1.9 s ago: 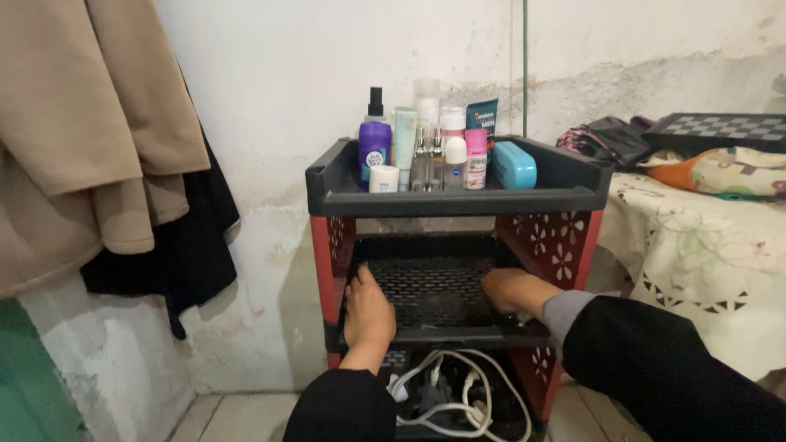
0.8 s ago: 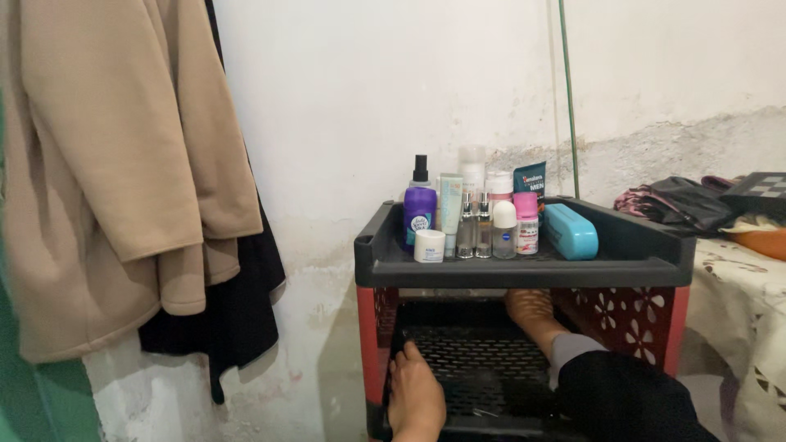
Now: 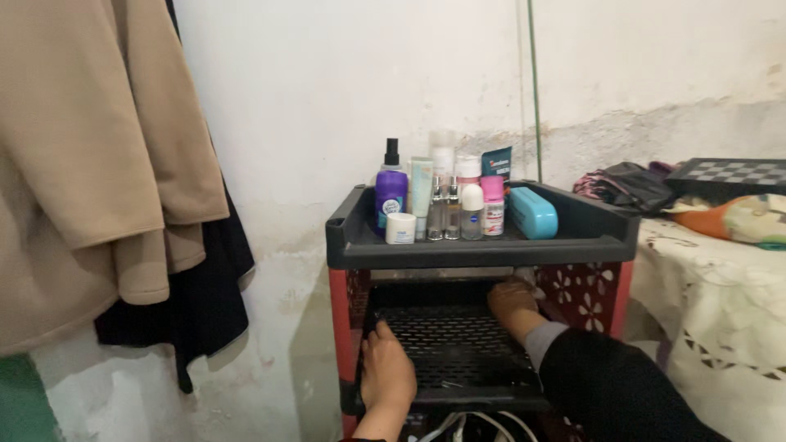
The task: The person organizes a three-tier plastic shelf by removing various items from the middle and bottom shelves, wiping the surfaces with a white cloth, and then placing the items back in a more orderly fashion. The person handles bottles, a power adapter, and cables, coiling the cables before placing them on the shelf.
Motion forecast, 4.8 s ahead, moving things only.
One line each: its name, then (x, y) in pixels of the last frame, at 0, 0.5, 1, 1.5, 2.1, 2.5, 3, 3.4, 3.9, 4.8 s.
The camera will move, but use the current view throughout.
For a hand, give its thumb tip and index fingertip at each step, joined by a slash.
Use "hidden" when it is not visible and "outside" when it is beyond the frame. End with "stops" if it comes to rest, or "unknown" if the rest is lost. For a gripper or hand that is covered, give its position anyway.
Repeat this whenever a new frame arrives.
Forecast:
white wiping cloth: hidden (555, 314) (468, 305) (356, 309) (380, 305) (397, 301) (401, 338) (405, 375) (541, 370) (464, 371)
left hand: (388, 348)/(385, 332) (392, 361)/(383, 335) (413, 350)/(401, 355) (413, 362)/(403, 363) (414, 372)/(413, 354) (403, 339)/(400, 326) (392, 273)/(391, 275) (393, 313)/(385, 304) (393, 328)/(386, 317) (377, 319)/(381, 324)
right hand: (507, 295)/(512, 294) (543, 347)/(543, 341) (482, 308)/(481, 301) (356, 324)/(358, 326) (359, 360)/(354, 352) (399, 294)/(395, 284) (351, 383)/(356, 374) (425, 404)/(411, 380) (558, 393)/(554, 376) (470, 371)/(478, 362)

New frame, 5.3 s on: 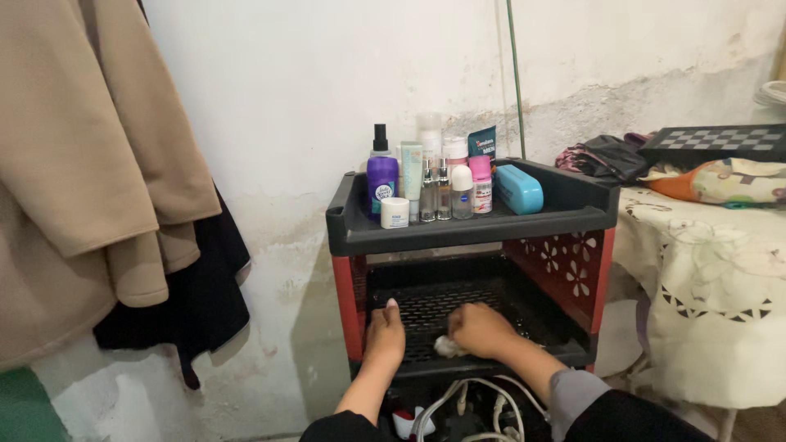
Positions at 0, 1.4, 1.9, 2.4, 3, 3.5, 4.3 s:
white wiping cloth: (447, 347) (451, 346) (455, 349) (456, 345) (452, 344) (452, 344) (466, 330)
left hand: (391, 301)/(389, 313) (406, 300)/(400, 312) (401, 297)/(399, 304) (403, 297)/(403, 303) (401, 298)/(389, 304) (400, 302)/(383, 306) (400, 303)/(395, 306)
right hand: (458, 337)/(452, 337) (463, 340)/(459, 343) (469, 346)/(464, 348) (467, 339)/(466, 342) (462, 339)/(466, 340) (465, 337)/(464, 335) (469, 335)/(476, 335)

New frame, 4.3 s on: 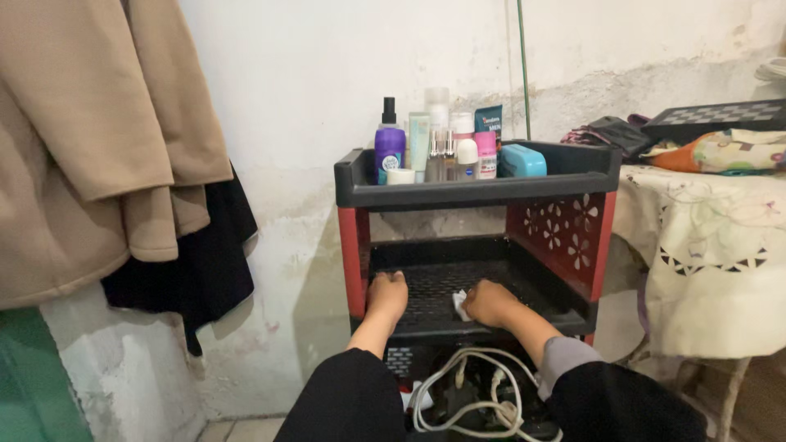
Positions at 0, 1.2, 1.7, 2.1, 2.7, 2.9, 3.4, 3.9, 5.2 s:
white wiping cloth: (461, 303) (461, 307) (460, 307) (461, 303) (431, 289) (440, 288) (450, 296) (463, 283) (456, 286)
left hand: (398, 272)/(393, 278) (390, 264)/(395, 282) (393, 263)/(392, 277) (413, 275)/(407, 288) (429, 248)/(416, 254) (435, 254)/(421, 260) (420, 279)/(407, 285) (423, 272)/(417, 267) (406, 281)/(401, 269)
right hand: (463, 307)/(470, 309) (470, 311)/(470, 310) (470, 309)/(470, 310) (473, 306)/(473, 306) (444, 288)/(447, 292) (451, 288)/(452, 291) (466, 309)/(463, 309) (469, 293)/(468, 296) (469, 300)/(463, 299)

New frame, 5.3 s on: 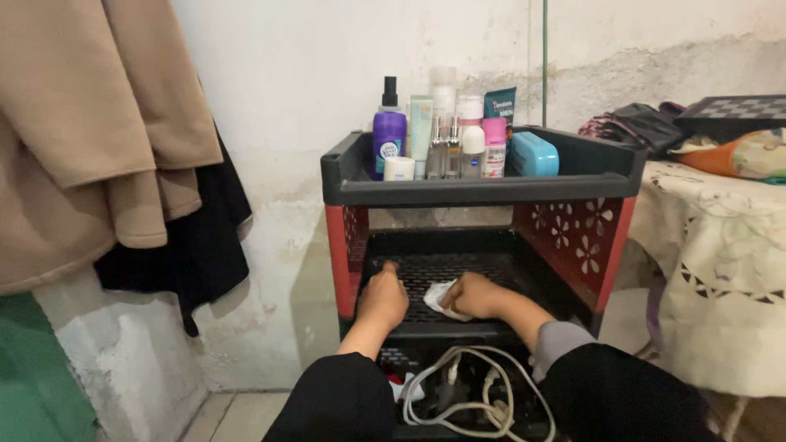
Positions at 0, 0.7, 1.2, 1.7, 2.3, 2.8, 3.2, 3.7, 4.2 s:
white wiping cloth: (442, 298) (470, 293) (470, 312) (469, 314) (459, 397) (474, 419) (484, 435) (459, 377) (477, 318)
left hand: (399, 280)/(394, 266) (406, 287)/(402, 272) (415, 306)/(408, 292) (416, 311)/(408, 292) (405, 302)/(408, 286) (405, 304)/(409, 289) (408, 306)/(411, 287) stops
right hand: (461, 305)/(447, 304) (490, 307)/(477, 301) (494, 331)/(476, 323) (489, 335)/(472, 324) (473, 390)/(463, 397) (481, 407)/(467, 410) (495, 425)/(481, 426) (480, 367)/(465, 371) (498, 306)/(484, 308)

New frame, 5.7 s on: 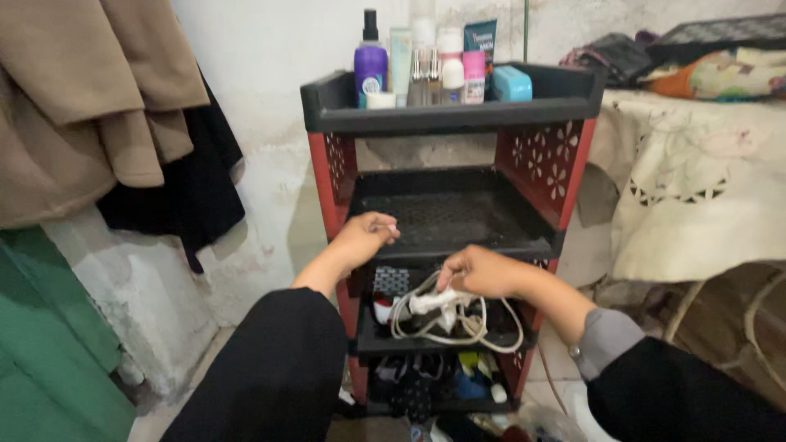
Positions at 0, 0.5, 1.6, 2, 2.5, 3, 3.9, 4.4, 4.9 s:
white wiping cloth: (442, 304) (461, 330) (480, 309) (480, 308) (486, 310) (486, 313) (490, 314) (499, 320) (509, 313)
white power cable: (457, 317) (457, 317) (460, 303) (460, 297) (460, 296) (463, 303) (467, 301) (466, 304) (469, 308)
left hand: (389, 232)/(394, 223) (395, 236)/(392, 226) (444, 278)/(420, 278) (448, 288)/(422, 280) (445, 287)/(427, 282) (446, 277)/(436, 279) (446, 279)/(430, 278) (444, 281)/(428, 281) (455, 278)/(440, 274)
right hand: (453, 288)/(441, 291) (467, 311)/(456, 312) (464, 276)/(487, 280) (454, 282)/(474, 278) (457, 281)/(473, 273) (462, 278)/(482, 271) (464, 281)/(482, 285) (468, 285)/(496, 286) (478, 287)/(499, 285)

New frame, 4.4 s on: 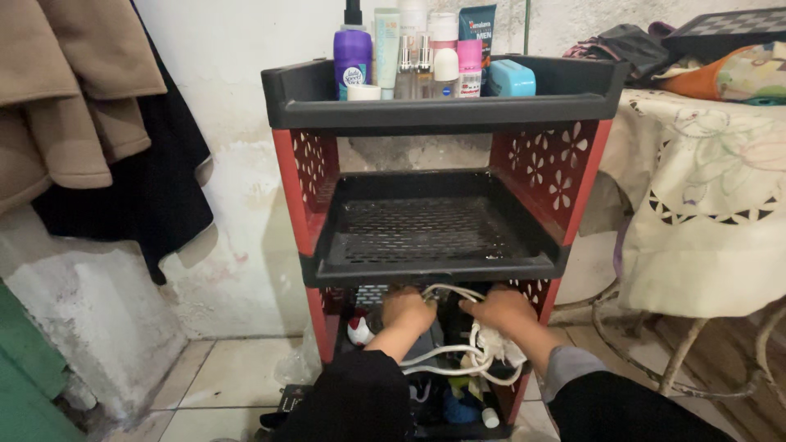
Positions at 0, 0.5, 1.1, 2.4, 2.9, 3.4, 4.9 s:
white wiping cloth: (496, 346) (508, 341) (561, 402) (497, 347) (503, 365) (566, 415) outside
white power cable: (459, 335) (462, 340) (454, 414) (473, 386) (474, 424) (459, 389) (497, 360)
left hand: (433, 300)/(415, 299) (446, 299)/(429, 293) (463, 389)/(454, 388) (478, 367)/(476, 353) (479, 420)/(482, 409) (478, 359)/(471, 360) (481, 295)/(476, 303)
right hand: (461, 306)/(492, 306) (473, 310)/(496, 307) (508, 396)/(519, 392) (480, 309)/(491, 316) (479, 317)/(503, 335) (536, 402)/(522, 383) (490, 439)/(476, 436)

